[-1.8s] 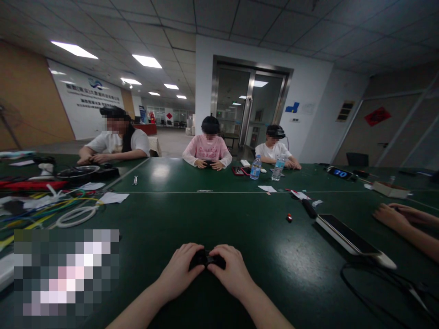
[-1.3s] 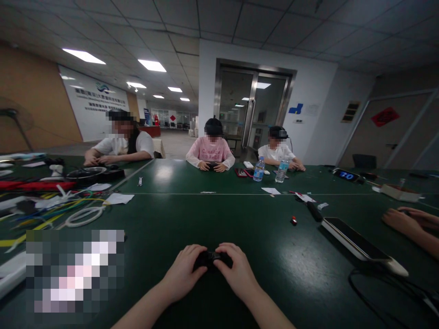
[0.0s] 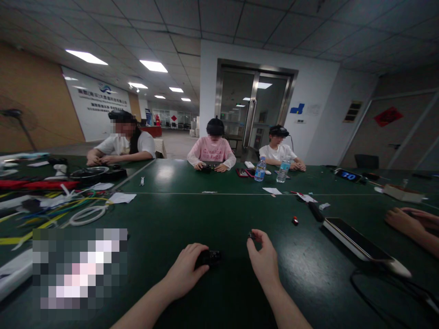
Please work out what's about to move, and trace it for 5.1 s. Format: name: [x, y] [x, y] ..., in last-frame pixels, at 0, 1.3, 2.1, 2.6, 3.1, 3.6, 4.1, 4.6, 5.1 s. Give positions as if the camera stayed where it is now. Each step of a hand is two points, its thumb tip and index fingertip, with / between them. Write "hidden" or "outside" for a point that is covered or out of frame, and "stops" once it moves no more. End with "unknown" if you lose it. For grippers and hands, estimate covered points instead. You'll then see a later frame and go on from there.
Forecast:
small dark gray clip-on piece: [252, 236] [215, 261] [214, 259] [213, 260] [215, 261] [215, 261] [216, 260] [225, 249] [247, 236]
right hand: [251, 238]/[252, 231] [216, 269]/[213, 259] [222, 266]/[216, 251] [220, 268]/[216, 250] [215, 271]/[213, 257] [216, 269]/[213, 259] [217, 268]/[213, 259] [227, 253]/[224, 244] [246, 239]/[246, 231]

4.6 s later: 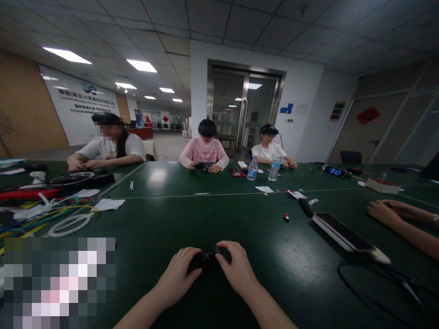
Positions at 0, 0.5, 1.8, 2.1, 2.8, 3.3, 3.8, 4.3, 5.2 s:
small dark gray clip-on piece: [218, 250] [240, 236] hidden hidden [206, 262] stops
right hand: [220, 255]/[216, 246] [239, 239]/[238, 231] [209, 272]/[204, 260] [209, 270]/[204, 260] [213, 271]/[209, 253] [214, 268]/[208, 253] [214, 268]/[208, 254] [214, 269]/[208, 256] [214, 266]/[210, 249]

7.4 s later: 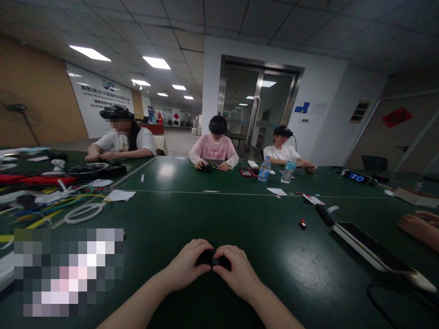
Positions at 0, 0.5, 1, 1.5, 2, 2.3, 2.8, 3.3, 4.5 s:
small dark gray clip-on piece: [215, 260] [222, 250] [245, 235] [244, 237] [225, 254] [214, 263] [216, 260] [214, 259] [215, 255]
right hand: [215, 271]/[213, 261] [222, 255]/[221, 248] [244, 239]/[243, 231] [247, 237]/[244, 232] [225, 260]/[224, 252] [215, 273]/[212, 262] [218, 273]/[212, 254] [219, 269]/[215, 251] [219, 265]/[218, 248]

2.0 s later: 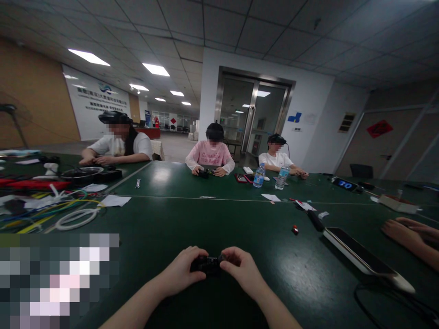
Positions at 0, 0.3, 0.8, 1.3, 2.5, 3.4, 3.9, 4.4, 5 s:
small dark gray clip-on piece: [221, 259] [210, 268] [213, 265] [210, 264] [211, 260] stops
left hand: [204, 278]/[209, 259] [204, 276]/[210, 259] [205, 272]/[211, 257] [205, 275]/[211, 255] [211, 271]/[212, 255] [207, 269]/[210, 255] stops
right hand: [221, 264]/[220, 257] [211, 278]/[209, 267] [214, 278]/[209, 259] [215, 274]/[211, 256] [216, 269]/[214, 252] stops

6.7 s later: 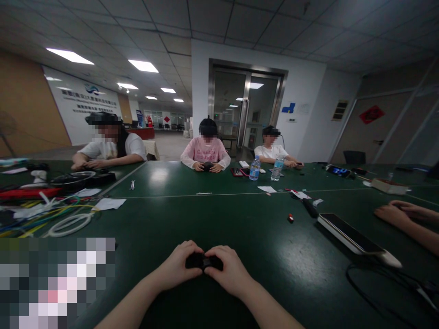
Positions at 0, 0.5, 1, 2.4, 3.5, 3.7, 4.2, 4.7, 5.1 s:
small dark gray clip-on piece: [206, 262] [206, 263] [206, 263] [230, 237] [213, 252] [207, 260] [207, 260] [206, 254] [206, 254]
left hand: [200, 272]/[204, 258] [200, 272]/[204, 258] [200, 272]/[206, 256] [199, 270]/[205, 252] [200, 270]/[204, 253] [201, 270]/[205, 254] [200, 267]/[204, 253] stops
right hand: [207, 272]/[205, 257] [207, 271]/[204, 260] [207, 270]/[204, 261] [230, 242]/[228, 233] [215, 259]/[212, 249] [208, 267]/[204, 257] [209, 269]/[204, 254] [211, 261]/[208, 248] [212, 259]/[208, 246]

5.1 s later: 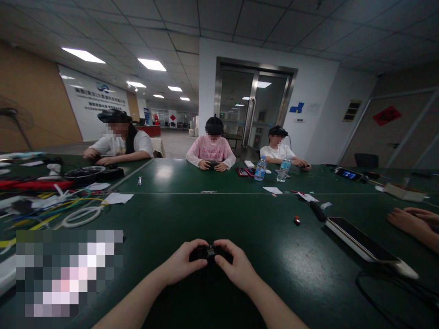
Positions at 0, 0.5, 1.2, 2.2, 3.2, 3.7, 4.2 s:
right hand: [217, 258]/[213, 244] [216, 258]/[211, 251] [216, 259]/[211, 250] [217, 260]/[212, 243] [213, 264]/[209, 254] stops

